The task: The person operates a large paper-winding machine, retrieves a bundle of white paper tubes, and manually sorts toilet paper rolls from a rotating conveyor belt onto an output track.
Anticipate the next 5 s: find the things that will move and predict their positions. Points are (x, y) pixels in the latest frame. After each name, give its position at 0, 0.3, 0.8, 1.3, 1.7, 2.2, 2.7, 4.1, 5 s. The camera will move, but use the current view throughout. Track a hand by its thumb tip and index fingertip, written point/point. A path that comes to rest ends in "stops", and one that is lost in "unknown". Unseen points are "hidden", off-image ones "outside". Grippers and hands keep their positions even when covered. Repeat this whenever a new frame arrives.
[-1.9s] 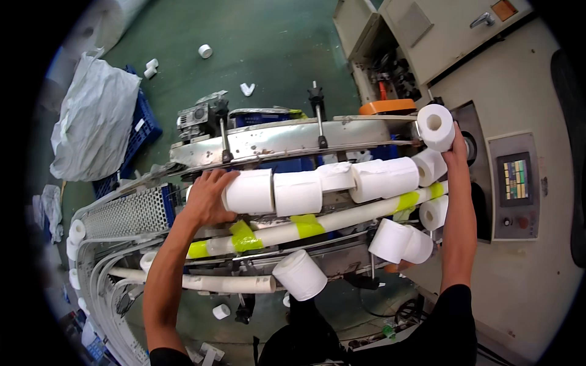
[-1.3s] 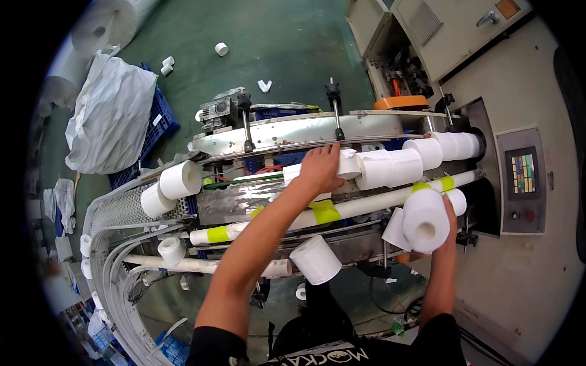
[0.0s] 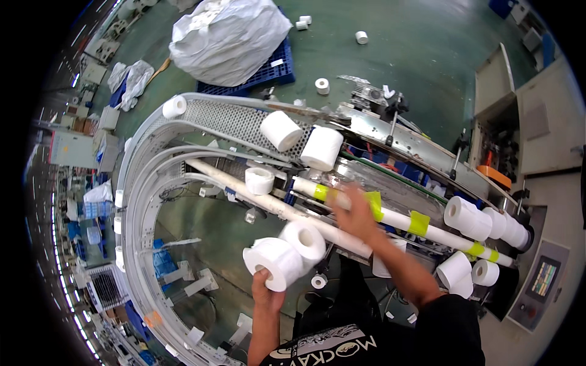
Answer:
bunch of white toilet paper rolls: (284, 254) (268, 272) (266, 285) (279, 277) (271, 270) (278, 273) (276, 273) (270, 272) (269, 279)
white toilet paper roll: (321, 148) (322, 140) (323, 138) (354, 129) (354, 129) (354, 129) hidden hidden hidden
white toilet paper roll: hidden hidden hidden (491, 226) (472, 229) (431, 184) (382, 150) hidden hidden
white toilet paper roll: hidden hidden hidden hidden hidden (468, 215) (433, 185) hidden hidden
left hand: (266, 271)/(270, 247) (248, 293)/(250, 269) (247, 300)/(251, 281) (258, 283)/(267, 271) (253, 278)/(258, 266) (258, 286)/(262, 266) (255, 280)/(263, 269) (249, 278)/(258, 270) (250, 284)/(258, 274)
right hand: (331, 203)/(333, 189) (308, 147)/(320, 116) (322, 132)/(328, 129) (499, 206)/(506, 205) (464, 225)/(473, 215) (454, 178)/(444, 187) (436, 206)/(450, 178) (475, 214)/(475, 207) (491, 226)/(512, 221)

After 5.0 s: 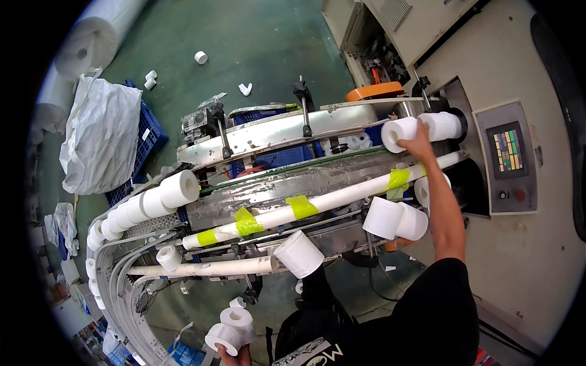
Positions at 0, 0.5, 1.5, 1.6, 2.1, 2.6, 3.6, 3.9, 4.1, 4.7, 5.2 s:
bunch of white toilet paper rolls: (231, 330) (233, 329) (238, 336) (237, 334) (228, 325) (225, 331) (209, 324) (218, 323) (219, 326) (219, 320) (223, 322)
white toilet paper roll: (400, 135) (350, 143) hidden hidden hidden hidden hidden hidden hidden hidden hidden
white toilet paper roll: (434, 126) (406, 129) hidden hidden hidden hidden hidden hidden hidden hidden hidden
white toilet paper roll: hidden hidden (386, 134) (386, 134) (314, 162) (218, 177) hidden hidden hidden hidden hidden
white toilet paper roll: hidden hidden (405, 164) (405, 164) (405, 164) (313, 154) hidden hidden hidden hidden hidden
white toilet paper roll: hidden hidden hidden hidden hidden hidden (284, 162) (231, 170) (231, 170) hidden hidden
white toilet paper roll: hidden hidden hidden hidden hidden hidden (397, 155) (356, 160) (314, 159) (200, 178) hidden
left hand: (217, 344)/(222, 331) (225, 348)/(224, 329) (226, 352)/(231, 336) (222, 349)/(229, 334) (214, 340)/(220, 326) (212, 347)/(217, 330) (196, 337)/(202, 324) (204, 336)/(212, 322) (204, 339)/(209, 324) (201, 330)/(211, 314) (208, 329)/(220, 318)
right hand: (399, 143)/(422, 118) (389, 133)/(395, 121) (283, 158)/(286, 127) (346, 134)/(371, 106) (323, 181)/(314, 139) (329, 165)/(336, 129) (296, 181)/(283, 142) (359, 184)/(362, 145) (320, 180)/(316, 141) (318, 168)/(311, 140) (392, 197)/(418, 179)

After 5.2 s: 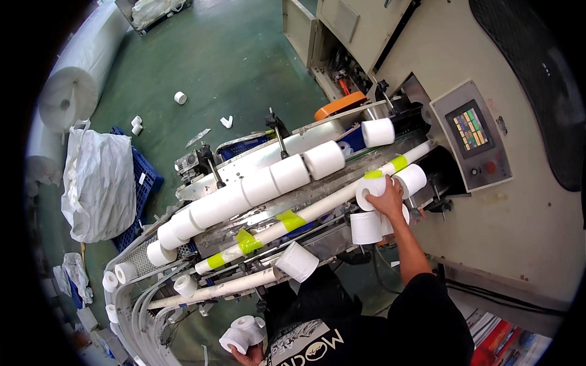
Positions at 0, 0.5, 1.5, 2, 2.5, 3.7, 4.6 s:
bunch of white toilet paper rolls: (243, 335) (243, 338) (237, 344) (244, 345) (238, 347) hidden (247, 290)
white toilet paper roll: (374, 192) (352, 166) hidden hidden hidden hidden hidden
white toilet paper roll: hidden hidden (331, 157) (254, 188) (254, 188) hidden hidden
white toilet paper roll: hidden hidden (371, 134) (369, 133) (326, 162) hidden hidden
white toilet paper roll: hidden hidden hidden hidden hidden (384, 134) (260, 339)
left hand: (230, 343)/(239, 332) (231, 351)/(237, 336) (231, 357)/(231, 342) (232, 353)/(237, 338) (225, 355)/(238, 341) unknown
right hand: (369, 197)/(391, 176) (349, 169)/(367, 146) (324, 160)/(343, 133) (356, 142)/(380, 124) (332, 180)/(328, 147) (386, 135)/(395, 134) (276, 342)/(263, 330)

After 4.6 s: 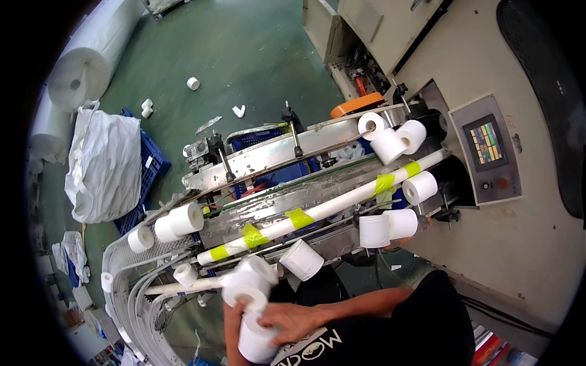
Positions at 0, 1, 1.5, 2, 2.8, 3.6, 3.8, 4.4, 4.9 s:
bunch of white toilet paper rolls: (249, 285) (258, 291) (250, 292) (231, 313) (240, 309) (258, 297) (262, 293) (266, 289) (256, 300)
white toilet paper roll: (259, 337) (268, 334) (262, 339) (253, 354) (261, 354) (273, 338) (274, 335) (274, 339) (272, 344)
white toilet paper roll: hidden (392, 94) (329, 110) (99, 147) hidden hidden hidden hidden hidden
white toilet paper roll: hidden (319, 166) (319, 166) (319, 166) (243, 191) (212, 183) (212, 183) (212, 183) hidden
white toilet paper roll: hidden hidden hidden hidden (380, 141) (386, 132) (389, 136) (330, 157) (240, 193)
left hand: (242, 301)/(238, 286) (252, 311)/(248, 295) (244, 312)/(242, 295) (233, 329)/(230, 309) (236, 331)/(233, 315) (250, 319)/(245, 303) (253, 313)/(248, 298) (258, 310)/(255, 292) (252, 322)/(246, 305)
right hand: (275, 341)/(263, 327) (397, 100)/(406, 94) (342, 111)/(339, 96) (116, 145)/(118, 147) (260, 206)/(252, 176) (378, 139)/(386, 119) (388, 139)/(393, 122) (318, 173)/(326, 146) (378, 137)/(392, 119)

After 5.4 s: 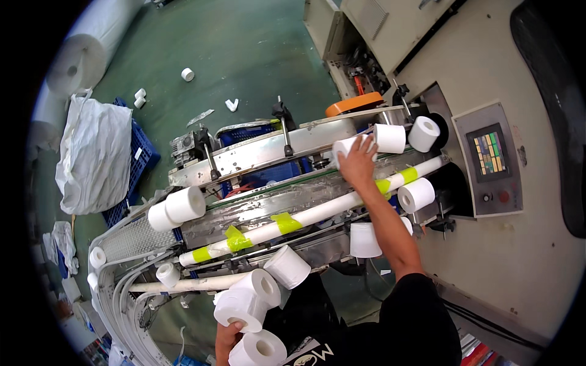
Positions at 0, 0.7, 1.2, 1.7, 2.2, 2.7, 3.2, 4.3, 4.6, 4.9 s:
white toilet paper roll: hidden (390, 138) (361, 154) (267, 179) (267, 179) hidden hidden hidden hidden hidden
white toilet paper roll: hidden (416, 139) (416, 139) (333, 156) (273, 176) (273, 176) hidden hidden hidden hidden
white toilet paper roll: hidden hidden hidden hidden (416, 135) (388, 141) (334, 160) hidden hidden hidden
white toilet paper roll: hidden hidden hidden hidden hidden hidden hidden (356, 150) (320, 165) (281, 170)
left hand: (239, 325)/(235, 303) (235, 328)/(230, 307) (237, 325)/(230, 305) (239, 327)/(233, 306) (232, 331)/(224, 310) (232, 327)/(226, 306) (236, 327)/(231, 307) (236, 325)/(230, 304) stops
right hand: (341, 154)/(361, 136) (370, 142)/(393, 124) (359, 165)/(378, 137) (332, 156)/(344, 136) (354, 138)/(377, 120) (387, 150)/(395, 134) (356, 167)/(361, 158) (361, 130)/(367, 118) (316, 175)/(322, 145) (281, 194)/(276, 158)

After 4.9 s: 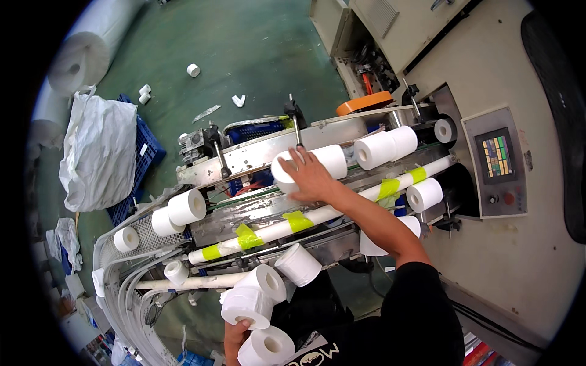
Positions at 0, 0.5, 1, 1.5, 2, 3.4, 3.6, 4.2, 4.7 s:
bunch of white toilet paper rolls: (253, 296) (245, 313) (236, 322) (230, 315) (251, 303) (252, 302) (252, 302) (241, 308) (231, 317)
white toilet paper roll: (266, 348) (266, 360) (262, 365) (255, 357) (265, 345) (264, 351) (264, 352) (259, 357) (256, 362)
white toilet paper roll: (290, 170) (216, 197) (167, 213) hidden hidden hidden hidden hidden hidden
white toilet paper roll: hidden hidden (275, 179) (249, 175) hidden hidden hidden hidden hidden
white toilet paper roll: hidden hidden hidden hidden hidden (293, 171) (260, 183) (204, 211) (204, 211)
white toilet paper roll: hidden hidden hidden hidden hidden (377, 150) (377, 150) (264, 181) (217, 198)
left hand: (247, 323)/(242, 300) (246, 334)/(240, 311) (237, 344)/(231, 324) (227, 341)/(222, 323) (246, 327)/(239, 308) (248, 326)/(243, 305) (246, 326)/(242, 305) (239, 331)/(234, 310) (232, 339)/(227, 318)
right hand: (291, 194)/(285, 158) (224, 207)/(212, 188) (159, 215)/(171, 203) (250, 164)/(258, 178) (376, 142)/(387, 120) (302, 172)/(300, 154) (267, 181)/(272, 167) (249, 199)/(239, 172) (218, 192)/(217, 179)

